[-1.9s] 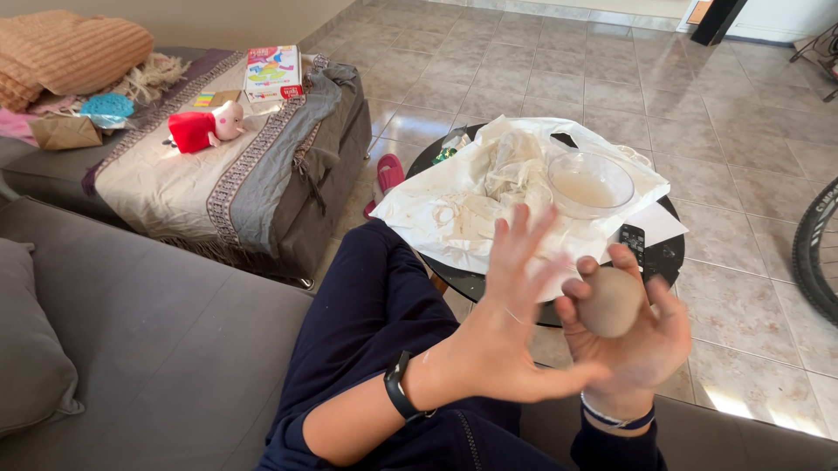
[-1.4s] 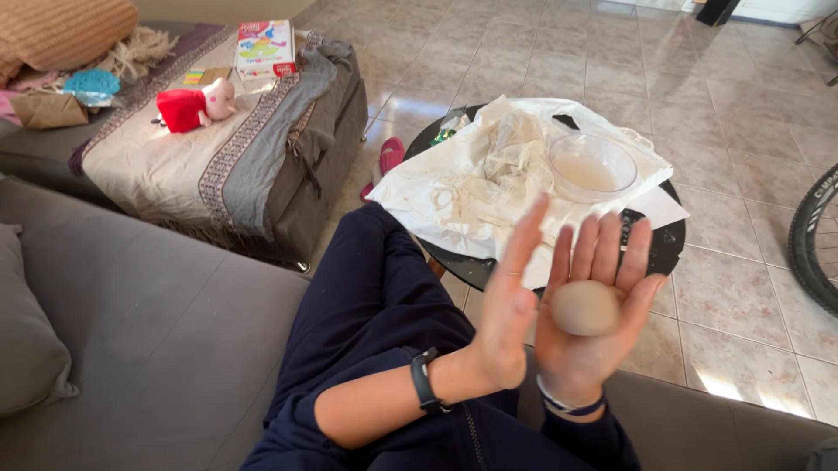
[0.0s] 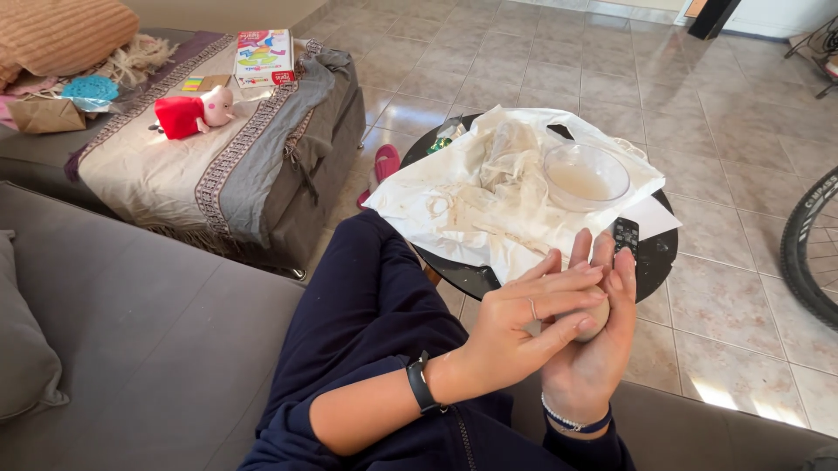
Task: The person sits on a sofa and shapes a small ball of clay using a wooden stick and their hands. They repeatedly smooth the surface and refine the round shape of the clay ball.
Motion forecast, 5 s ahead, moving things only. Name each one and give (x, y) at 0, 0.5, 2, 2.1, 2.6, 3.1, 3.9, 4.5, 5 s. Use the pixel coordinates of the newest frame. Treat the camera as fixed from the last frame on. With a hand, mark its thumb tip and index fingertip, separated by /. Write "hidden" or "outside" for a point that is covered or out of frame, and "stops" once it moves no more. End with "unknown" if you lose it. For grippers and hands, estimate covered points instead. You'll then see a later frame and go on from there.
grey-beige clay ball: (583, 313) (583, 310) (511, 284) (522, 286) (550, 326) (623, 351) (577, 326) (646, 324) (637, 333)
left hand: (585, 325)/(593, 302) (570, 325)/(581, 277) (498, 230)/(534, 258) (502, 227)/(555, 239) (487, 292)/(494, 187) (579, 377)/(591, 250) (521, 335)/(496, 232) (629, 376)/(633, 258) (630, 378)/(643, 297)
right hand: (619, 280)/(624, 247) (609, 277)/(610, 238) (638, 344)/(620, 275) (645, 335)/(626, 261) (628, 354)/(578, 251) (745, 349)/(722, 237) (631, 317)/(574, 302) (723, 318)/(688, 253) (746, 328)/(703, 264)

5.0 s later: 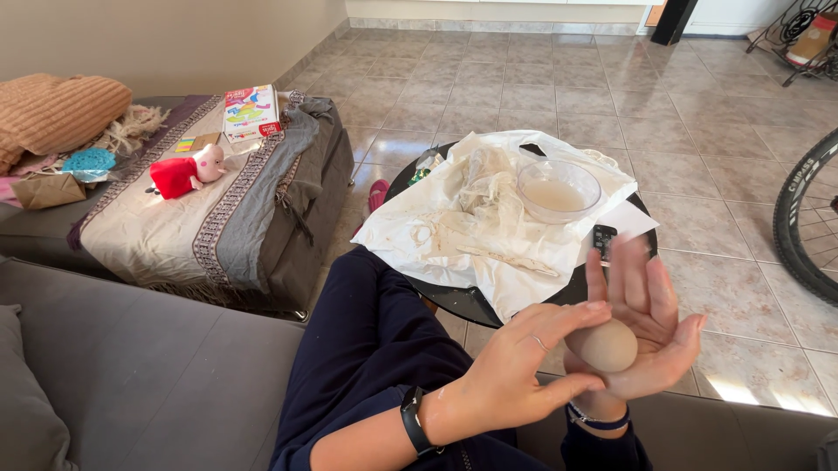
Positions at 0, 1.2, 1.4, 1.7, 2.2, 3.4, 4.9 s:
grey-beige clay ball: (604, 344) (591, 298) (587, 297) (567, 310) (572, 323) (600, 325) (511, 323)
left hand: (597, 392)/(596, 310) (565, 350)/(559, 279) (571, 353)/(560, 279) (584, 364)/(555, 268) (578, 360)/(548, 268) (575, 352)/(547, 266) (483, 277)/(532, 297)
right hand: (712, 327)/(660, 268) (625, 262)/(604, 274) (619, 260)/(600, 272) (610, 266)/(573, 282) (609, 285)/(568, 302) (655, 294)/(609, 290) (573, 311)/(527, 287)

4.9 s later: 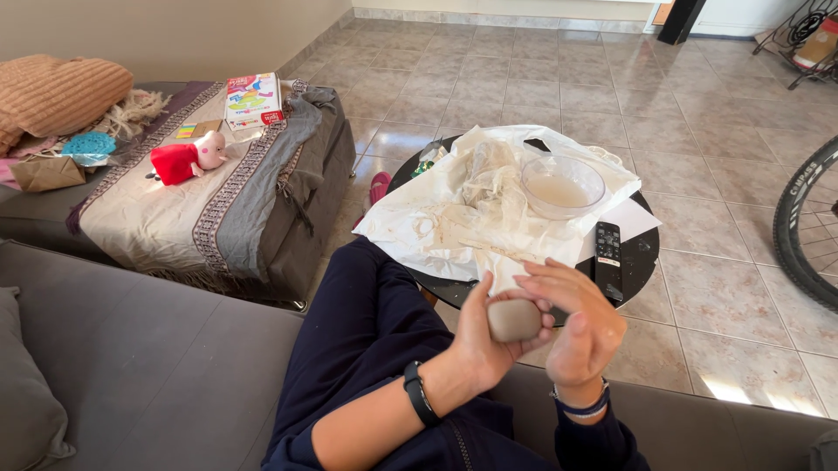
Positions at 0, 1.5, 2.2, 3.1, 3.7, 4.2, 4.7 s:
grey-beige clay ball: (513, 319) (506, 333) (528, 313) (618, 283) (640, 260) (659, 293) (660, 301)
left hand: (486, 273)/(535, 294) (483, 279)/(518, 293) (492, 326)/(508, 243) (475, 283)/(526, 256) (479, 280)/(528, 257) (481, 279)/(535, 271) (485, 277)/(539, 281)
right hand: (578, 308)/(532, 283) (527, 318)/(501, 289) (590, 285)/(537, 251) (662, 272)/(642, 249) (682, 265)/(653, 237) (703, 277)/(665, 267) (707, 281)/(659, 287)

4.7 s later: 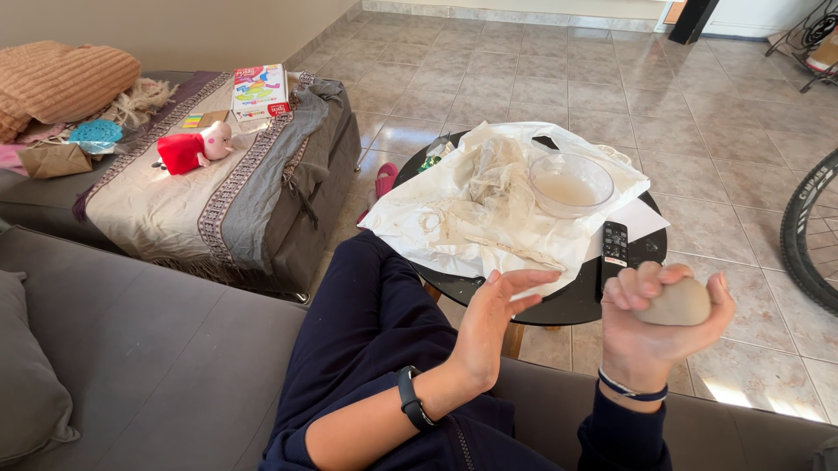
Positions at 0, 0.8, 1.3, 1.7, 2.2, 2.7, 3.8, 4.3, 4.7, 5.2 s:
grey-beige clay ball: (672, 301) (496, 313) (579, 339) (598, 329) (519, 329) (500, 326) (509, 324) (521, 345) (538, 359) (511, 323)
left hand: (495, 272)/(549, 278) (489, 263)/(514, 285) (543, 313)/(554, 245) (532, 280)/(588, 291) (496, 273)/(551, 274) (473, 264)/(527, 252) (478, 265)/(529, 246) (513, 286)/(515, 225) (545, 295)/(582, 283) (486, 273)/(526, 261)
right hand: (721, 282)/(671, 286) (560, 319)/(556, 283) (634, 357)/(620, 298) (664, 335)/(611, 332) (548, 320)/(504, 283) (479, 344)/(475, 305) (611, 360)/(610, 302) (621, 359)/(606, 287) (621, 407)/(611, 336) (633, 372)/(628, 318)

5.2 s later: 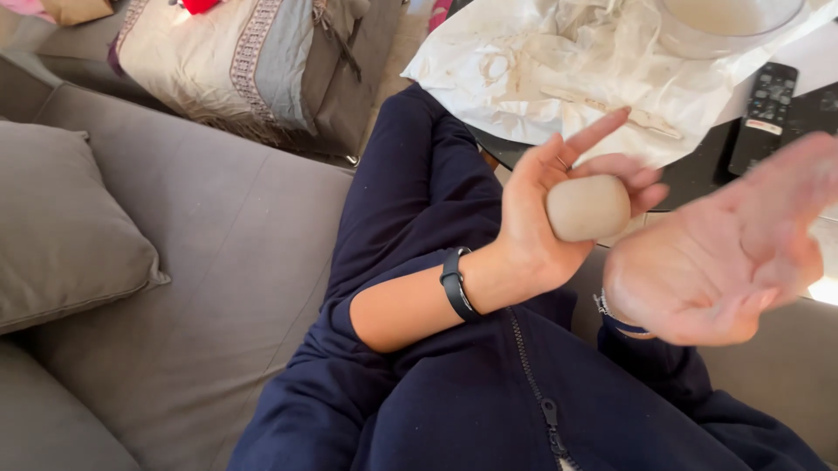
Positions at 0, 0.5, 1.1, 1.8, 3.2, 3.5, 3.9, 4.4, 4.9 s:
grey-beige clay ball: (588, 208) (598, 255) (568, 211) (615, 232) (674, 237) (668, 183) (662, 165) (591, 168) (681, 240)
left hand: (561, 141)/(625, 122) (578, 158)/(654, 108) (549, 153)/(597, 174) (588, 262)/(624, 169) (551, 203)/(575, 85) (557, 159)/(588, 82) (683, 233)/(679, 107) (583, 132)/(628, 84) (598, 169)/(660, 86)
right hand: (768, 290)/(793, 216) (610, 276)/(584, 212) (595, 251)/(592, 200) (678, 146)/(651, 206) (796, 201)/(700, 226) (740, 138)/(732, 86) (730, 146)/(684, 65) (761, 250)/(788, 135) (726, 270)/(719, 199)

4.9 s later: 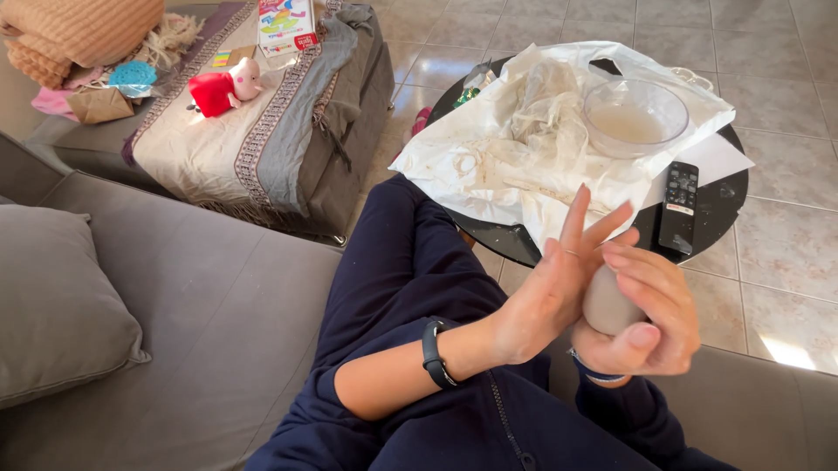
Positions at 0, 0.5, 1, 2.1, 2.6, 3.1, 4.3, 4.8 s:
grey-beige clay ball: (613, 298) (615, 299) (587, 270) (609, 268) (638, 272) (594, 272) hidden (611, 256)
left hand: (544, 244)/(585, 186) (618, 316)/(627, 243) (608, 305)/(600, 208) (600, 292)/(579, 202) (537, 236)/(559, 190) (614, 298)/(603, 224) (603, 295)/(589, 215) (513, 218)/(565, 200)
right hand: (646, 319)/(635, 267) (661, 302)/(619, 272) (687, 335)/(676, 270) (645, 256)/(610, 232) (719, 243)/(661, 273) (676, 321)/(645, 242) (622, 274)/(603, 257) (653, 216)/(644, 192)

